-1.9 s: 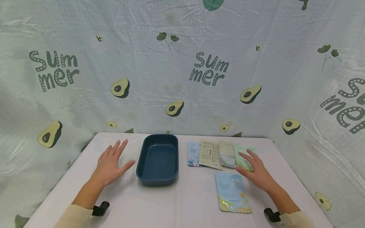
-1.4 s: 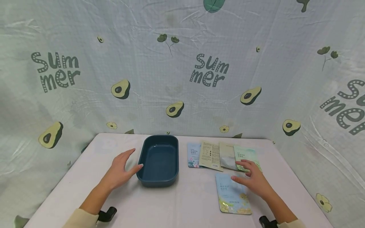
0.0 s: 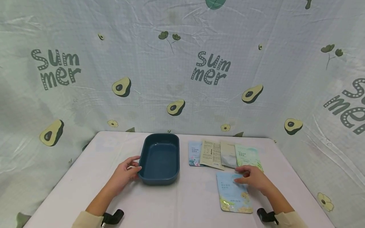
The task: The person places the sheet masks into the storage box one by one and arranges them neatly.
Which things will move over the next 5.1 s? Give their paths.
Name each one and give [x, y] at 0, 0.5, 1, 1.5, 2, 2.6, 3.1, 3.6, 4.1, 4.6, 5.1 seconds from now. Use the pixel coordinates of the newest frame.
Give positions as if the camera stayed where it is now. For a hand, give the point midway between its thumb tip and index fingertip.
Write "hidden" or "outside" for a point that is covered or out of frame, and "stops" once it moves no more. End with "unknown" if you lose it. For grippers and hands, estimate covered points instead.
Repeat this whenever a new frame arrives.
light blue sheet mask packet with yellow flowers: [234, 191] [234, 191] [234, 191] [234, 191] [233, 192] [233, 192] [234, 191] [233, 192] [232, 191] [230, 189] [228, 186]

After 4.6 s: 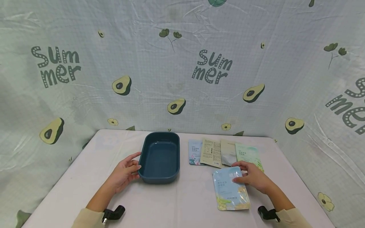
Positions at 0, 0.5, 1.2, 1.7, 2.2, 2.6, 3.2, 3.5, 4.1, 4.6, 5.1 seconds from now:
light blue sheet mask packet with yellow flowers: [230, 188] [228, 185] [223, 183] [217, 181] [213, 179] [207, 177] [199, 175] [195, 173] [185, 165] [175, 160] [168, 157]
right hand: [229, 174] [227, 170] [224, 168] [219, 166] [215, 165] [209, 163] [202, 161] [198, 159] [188, 152] [180, 147] [172, 143]

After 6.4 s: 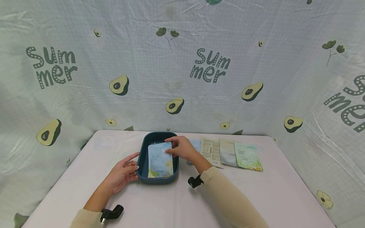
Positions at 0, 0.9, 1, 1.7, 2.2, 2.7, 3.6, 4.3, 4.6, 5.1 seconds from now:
right hand: [163, 147] [166, 149] [166, 149] [169, 150] [178, 151] [186, 152] [207, 152] [227, 151] [233, 151] [242, 149]

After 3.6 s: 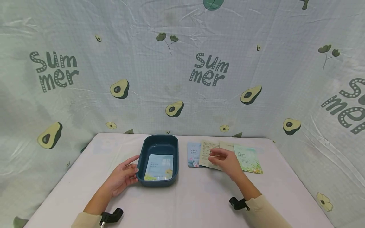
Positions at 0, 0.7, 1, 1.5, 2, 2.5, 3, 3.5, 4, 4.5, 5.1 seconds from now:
right hand: [207, 155] [227, 153] [232, 154] [241, 151] [246, 148] [248, 149] stops

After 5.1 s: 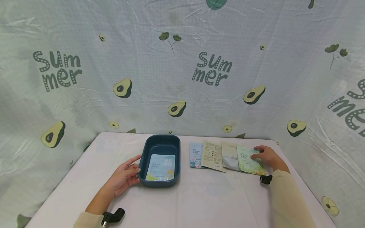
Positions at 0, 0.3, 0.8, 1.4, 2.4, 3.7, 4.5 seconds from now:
light green sheet mask packet: [251, 160] [250, 160] [250, 160] [250, 161] [248, 163] [244, 169] [240, 173]
right hand: [251, 153] [251, 153] [251, 153] [251, 153] [249, 153] [245, 158] [241, 160]

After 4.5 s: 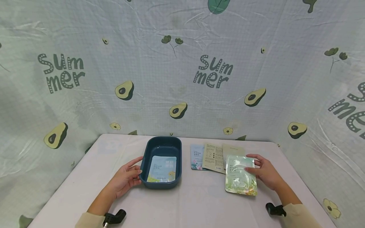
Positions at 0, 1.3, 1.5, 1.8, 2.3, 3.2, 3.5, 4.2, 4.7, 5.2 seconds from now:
light green sheet mask packet: [241, 175] [230, 180] [228, 180] [226, 180] [221, 180] [211, 177] [207, 176] [200, 174] [195, 172] [190, 170]
right hand: [242, 162] [232, 166] [231, 166] [228, 166] [223, 166] [214, 163] [210, 162] [203, 159] [199, 157] [194, 155]

